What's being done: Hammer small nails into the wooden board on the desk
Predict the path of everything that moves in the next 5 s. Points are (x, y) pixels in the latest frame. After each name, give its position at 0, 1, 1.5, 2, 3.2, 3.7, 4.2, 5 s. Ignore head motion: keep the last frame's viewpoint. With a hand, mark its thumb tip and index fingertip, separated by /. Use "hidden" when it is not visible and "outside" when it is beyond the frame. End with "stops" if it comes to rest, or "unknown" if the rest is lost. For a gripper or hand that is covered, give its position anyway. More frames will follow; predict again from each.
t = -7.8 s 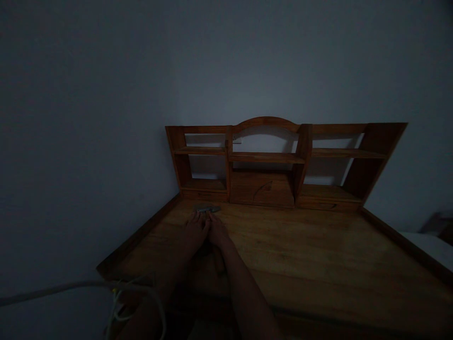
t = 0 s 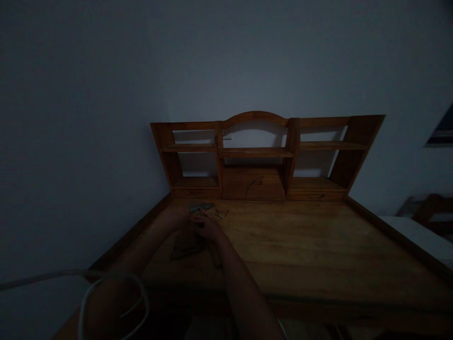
wooden-handled hammer: (211, 235) (211, 235) (211, 235) (211, 235) (211, 235) (230, 223) (253, 209) (312, 238)
small worn wooden board: (188, 240) (188, 240) (188, 240) (188, 240) hidden hidden (191, 226) (246, 234)
right hand: (193, 230)/(190, 221) (193, 230)/(190, 222) (194, 230)/(190, 221) (193, 230)/(191, 222) (202, 230)/(205, 224) unknown

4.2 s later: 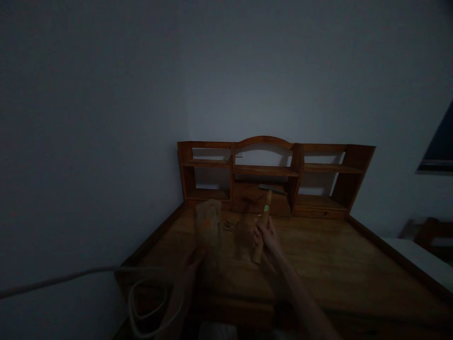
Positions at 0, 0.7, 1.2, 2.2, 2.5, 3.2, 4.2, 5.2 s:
wooden-handled hammer: (264, 221) (318, 252) (321, 254) (319, 254) (319, 253) (320, 253) (319, 254) (290, 238)
small worn wooden board: (209, 234) (257, 245) (261, 242) stops
left hand: (206, 250)/(204, 244) (264, 266)/(246, 245) (269, 265)/(257, 245) unknown
right hand: (258, 219)/(259, 219) (316, 255)/(315, 252) (318, 256)/(316, 253) (318, 254)/(318, 251) (316, 253)/(316, 250) (312, 252)/(313, 251) (312, 253)/(313, 251) (287, 240)/(287, 235)

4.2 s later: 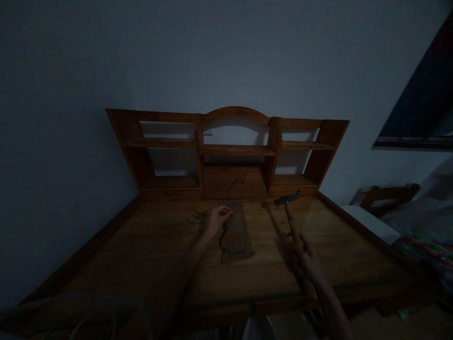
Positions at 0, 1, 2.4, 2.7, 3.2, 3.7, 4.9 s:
wooden-handled hammer: (294, 234) (266, 225) (252, 233) (252, 231) (254, 228) (252, 229) (253, 239)
right hand: (290, 240)/(290, 235) (264, 233)/(264, 225) (252, 242)/(249, 236) (251, 240)/(250, 229) (253, 234)/(251, 228) (251, 236)/(250, 228) (253, 245)/(251, 241)

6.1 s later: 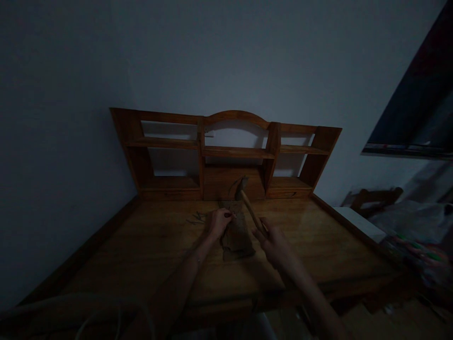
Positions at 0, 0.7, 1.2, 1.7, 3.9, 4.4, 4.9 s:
wooden-handled hammer: (258, 223) (261, 224) (261, 224) (262, 225) (271, 235) (284, 238) (284, 237)
small metal nail: (232, 216) (234, 215) (233, 214) (234, 214) (231, 206) (235, 211) (237, 212)
left hand: (234, 216)/(233, 215) (234, 214)/(235, 214) (233, 215)/(234, 214) (233, 214)/(233, 212) (230, 206)/(231, 208) (235, 212)/(236, 213) (236, 212)/(238, 214)
right hand: (256, 228)/(254, 222) (260, 230)/(258, 226) (259, 229)/(257, 224) (261, 230)/(258, 226) (269, 241)/(267, 236) (283, 242)/(279, 236) unknown

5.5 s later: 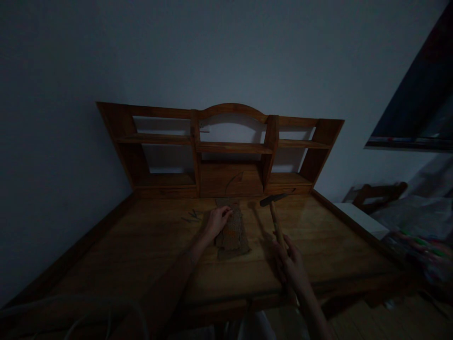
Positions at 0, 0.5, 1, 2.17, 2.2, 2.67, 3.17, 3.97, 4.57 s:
wooden-handled hammer: (279, 235) (278, 235) (260, 230) (250, 238) (249, 238) (249, 243) (251, 241) (278, 239) (282, 239)
left hand: (232, 211)/(234, 213) (233, 215)/(234, 217) (232, 217)/(231, 220) (233, 219)/(230, 221) (233, 219)/(230, 221) (232, 220)/(231, 221) (232, 220)/(230, 221) (232, 212)/(234, 214) (233, 213)/(233, 220)
right hand: (277, 241)/(274, 235) (276, 241)/(274, 235) (258, 236)/(257, 228) (248, 246)/(246, 235) (248, 246)/(247, 234) (248, 252)/(246, 240) (250, 250)/(248, 238) (274, 240)/(272, 236) (278, 241)/(275, 237)

